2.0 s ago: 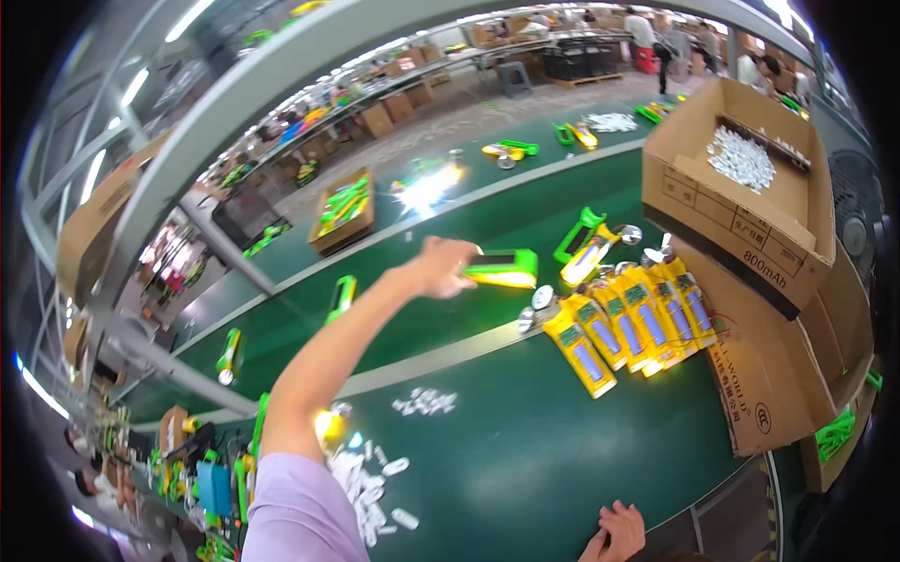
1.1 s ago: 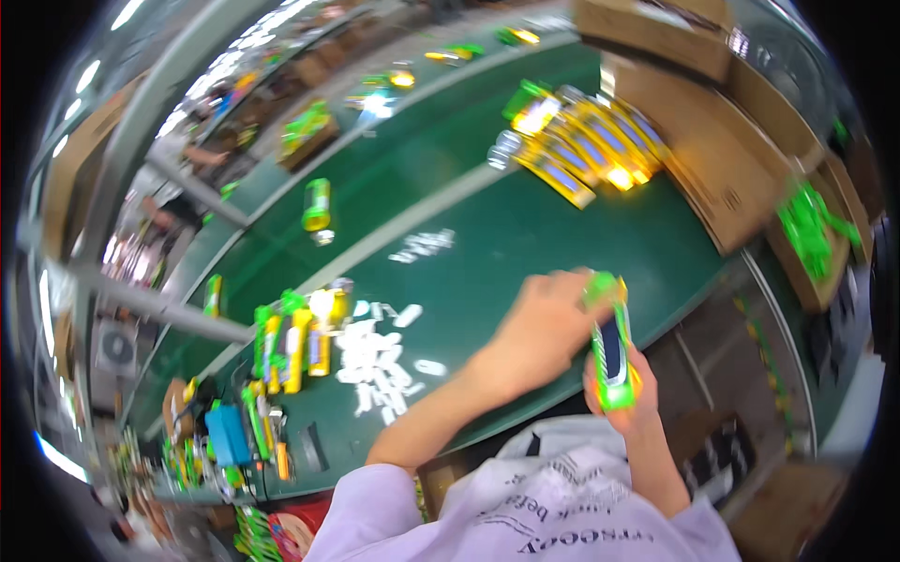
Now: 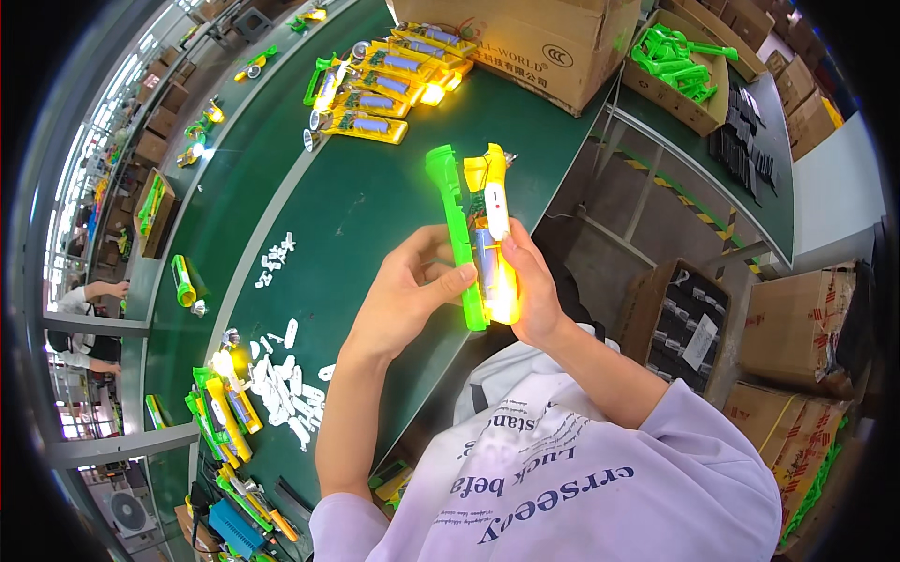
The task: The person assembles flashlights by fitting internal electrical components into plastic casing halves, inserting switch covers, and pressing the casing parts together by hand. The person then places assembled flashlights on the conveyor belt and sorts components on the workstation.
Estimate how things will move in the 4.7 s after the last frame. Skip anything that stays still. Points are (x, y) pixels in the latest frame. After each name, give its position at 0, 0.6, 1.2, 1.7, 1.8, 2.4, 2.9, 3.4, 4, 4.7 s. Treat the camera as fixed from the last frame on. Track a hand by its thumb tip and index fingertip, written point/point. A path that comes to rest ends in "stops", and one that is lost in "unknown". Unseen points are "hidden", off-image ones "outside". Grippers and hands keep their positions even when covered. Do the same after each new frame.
green and yellow flashlight: (475, 236) (483, 242) (480, 243) (488, 251) (482, 249) (497, 249) (489, 255) (488, 257) (496, 262) (488, 276)
white oval switch cover: hidden hidden hidden hidden hidden hidden hidden hidden (375, 311) (377, 286)
left hand: (476, 268)/(467, 235) (494, 285)/(468, 239) (491, 289)/(464, 242) (489, 288)/(460, 276) (488, 290)/(456, 283) (504, 286)/(464, 270) (266, 343)/(261, 337) (275, 368)/(264, 359) (357, 305)/(353, 288) (389, 306)/(364, 296)
right hand: (506, 234)/(476, 224) (501, 249)/(480, 229) (495, 259)/(477, 227) (490, 315)/(475, 245) (481, 308)/(474, 242) (485, 287)/(485, 251) (469, 295)/(481, 258) (465, 296)/(481, 260) (467, 299)/(483, 262) (466, 319)/(477, 280)

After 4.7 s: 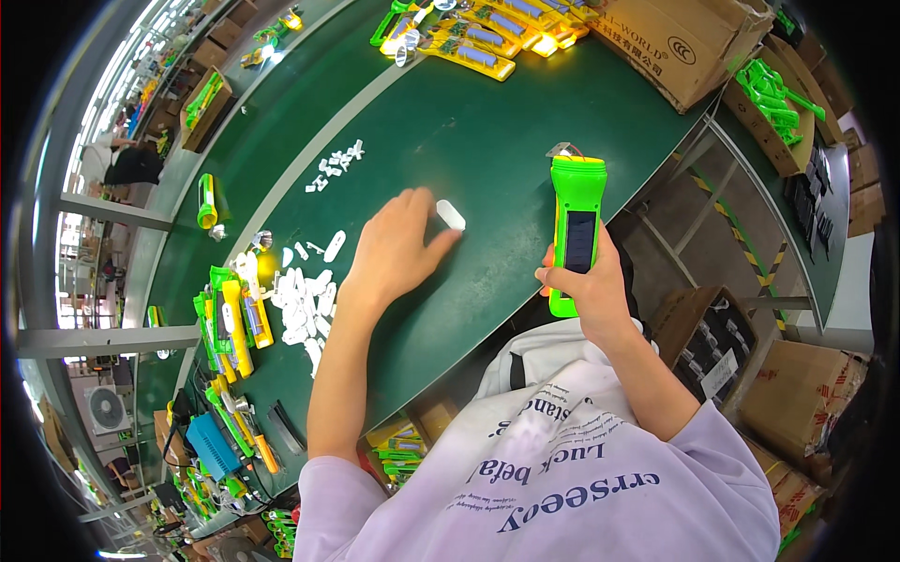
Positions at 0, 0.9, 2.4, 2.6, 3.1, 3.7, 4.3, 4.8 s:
green and yellow flashlight: (575, 235) (563, 249) (553, 256) (557, 254) (543, 264) stops
white oval switch cover: (450, 215) hidden (519, 258) (520, 262) (523, 272) (506, 253) (515, 251) (519, 252)
left hand: (458, 239)/(433, 222) (456, 259)/(465, 243) (514, 267)/(510, 239) (516, 272)/(514, 244) (519, 277)/(516, 245) (504, 254)/(497, 227) (514, 262)/(507, 235) (520, 258)/(511, 233)
right hand: (541, 273)/(561, 236) (531, 295)/(544, 247) (543, 313)/(525, 249) (546, 311)/(528, 250) (533, 324)/(522, 260) (529, 313)/(522, 260) (524, 312)/(523, 263) (521, 314)/(522, 258)

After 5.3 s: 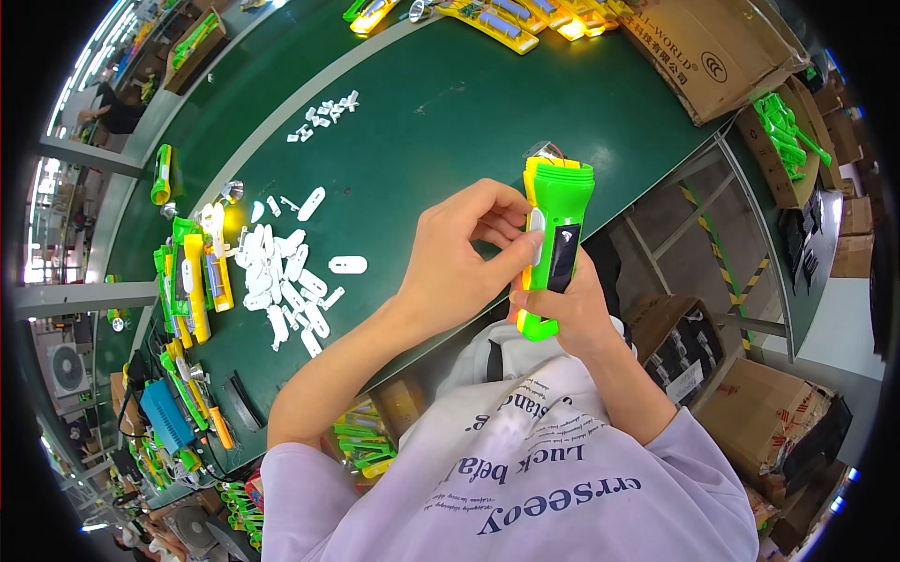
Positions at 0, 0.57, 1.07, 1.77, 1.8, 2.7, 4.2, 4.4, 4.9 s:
green and yellow flashlight: (551, 247) (532, 237) (536, 248) (513, 264) (519, 263) (558, 249) (548, 263) (547, 264) (542, 272)
white oval switch cover: (536, 235) hidden hidden (522, 264) (532, 256) (580, 231) (575, 253) (573, 256) (564, 267)
left hand: (534, 244)/(525, 217) (539, 232)/(513, 224) (540, 266)/(516, 225) (515, 228)/(482, 232) (514, 230)/(482, 231) (307, 145)/(299, 147) (527, 240)/(530, 234) (527, 244)/(523, 223) (533, 250)/(520, 162)
right hand: (517, 300)/(524, 248) (495, 293)/(528, 250) (497, 306)/(535, 257) (472, 322)/(485, 270) (487, 315)/(490, 268) (571, 258)/(530, 262) (561, 290)/(506, 288) (555, 295)/(501, 288) (528, 303)/(499, 299)

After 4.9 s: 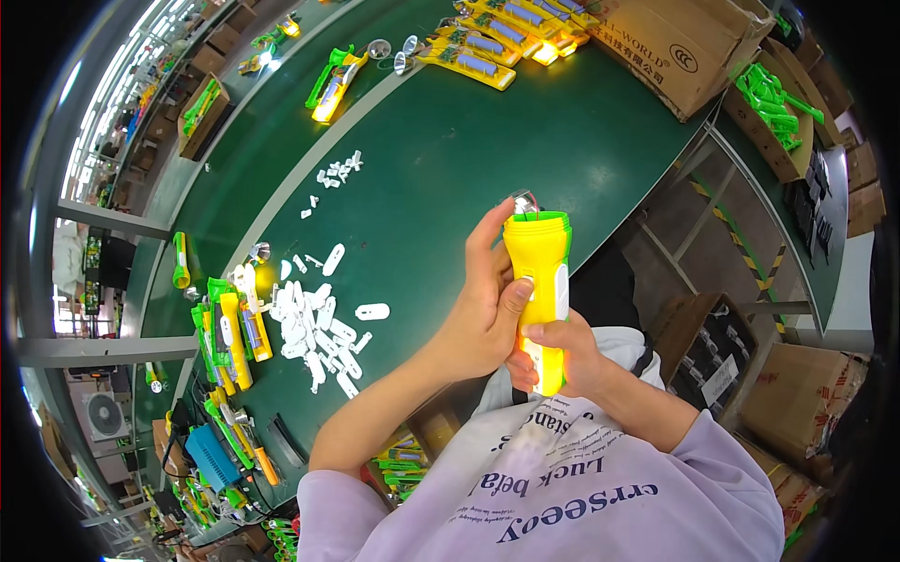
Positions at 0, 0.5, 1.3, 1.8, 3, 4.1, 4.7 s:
green and yellow flashlight: (541, 299) (533, 295) (529, 308) (533, 310) (488, 304) (237, 169) (219, 188)
green and yellow flashlight: (333, 86) (333, 86) (333, 86) (333, 86) (333, 86) (333, 86) (298, 66)
white oval switch cover: (561, 292) (548, 289) (544, 304) (549, 304) hidden hidden hidden
left hand: (530, 281)/(506, 203) (526, 268)/(538, 241) (522, 275)/(537, 261) (527, 278)/(544, 259) (485, 352)/(472, 272) (232, 178)/(225, 205) (328, 129)/(301, 124)
right hand: (532, 329)/(508, 329) (508, 332)/(506, 329) (493, 342)/(499, 337) (499, 344)/(506, 338) (536, 310)/(532, 280) (562, 229)/(562, 206) (562, 227)/(562, 211)

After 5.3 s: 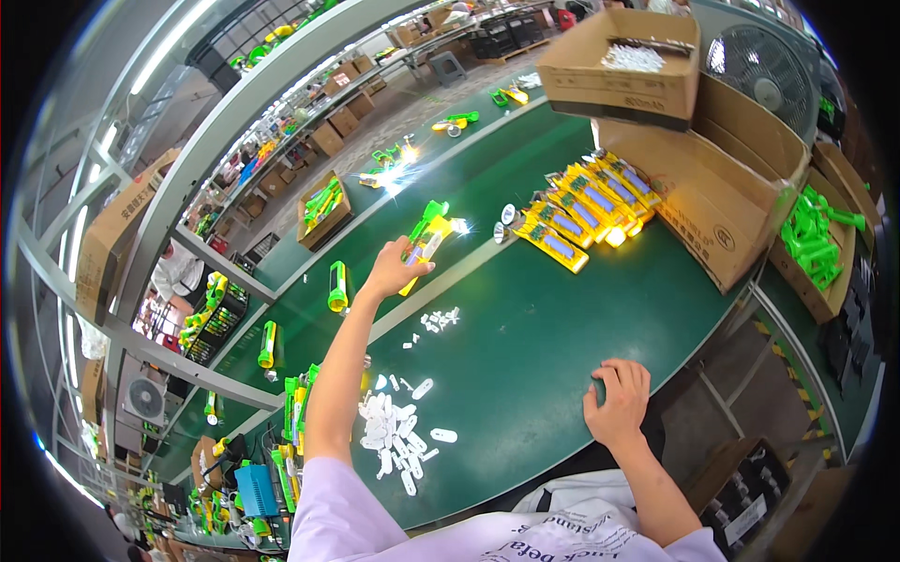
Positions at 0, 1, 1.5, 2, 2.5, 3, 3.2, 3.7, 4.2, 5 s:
green and yellow flashlight: (423, 244) (574, 390) (587, 390) (591, 392) (593, 392) (597, 395) (599, 396) (593, 397) (572, 389) (574, 391)
left hand: (432, 269)/(411, 252) (549, 367)/(561, 367) (570, 407)/(572, 365) (584, 425)/(581, 374) (589, 430)/(580, 379) (589, 430)/(583, 380) (592, 430)/(584, 381) (588, 421)/(582, 383) (571, 399)/(563, 366) (575, 407)/(551, 394)
right hand: (595, 390)/(600, 378) (601, 370)/(566, 369) (622, 366)/(584, 352) (622, 367)/(586, 360) (619, 369)/(589, 367) (622, 372)/(594, 370) (626, 372)/(597, 370) (617, 371)/(589, 370) (576, 411)/(576, 352) (560, 408)/(573, 380)

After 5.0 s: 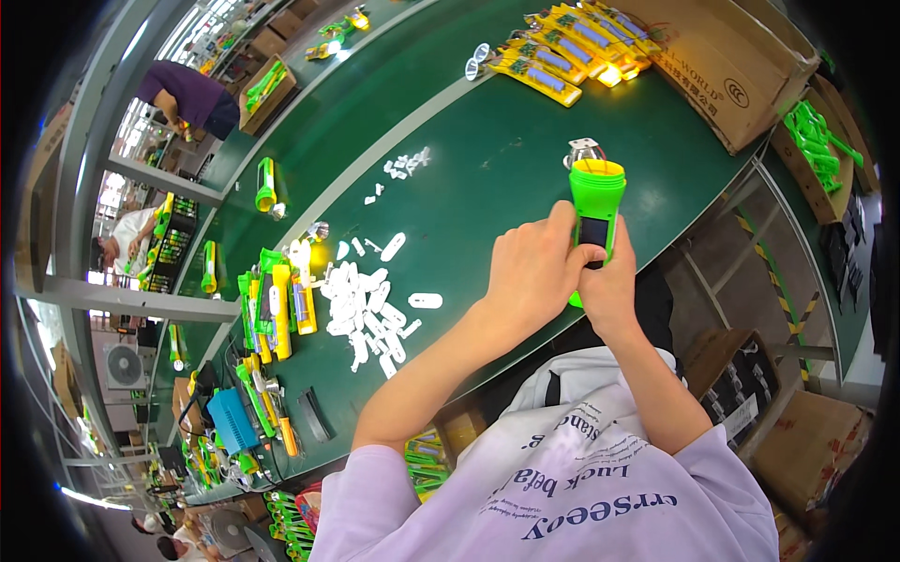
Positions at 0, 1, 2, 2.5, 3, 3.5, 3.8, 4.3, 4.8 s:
green and yellow flashlight: (592, 229) (591, 227) (599, 235) (586, 243) (559, 259) (553, 260) (564, 254) (559, 256) (553, 258)
left hand: (591, 253)/(560, 236) (357, 276)/(340, 276) (360, 275)/(352, 260) (436, 229)/(422, 220) (548, 260)/(527, 226) (546, 260)/(523, 235) (404, 247)/(395, 220) (366, 272)/(359, 253) (385, 258)/(380, 239)
right hand: (568, 258)/(582, 222) (562, 258)/(578, 225) (580, 281)/(571, 230) (578, 292)/(557, 241) (564, 310)/(532, 261) (553, 310)/(530, 260) (551, 302)/(538, 253) (539, 302)/(533, 258) (536, 304)/(530, 260)

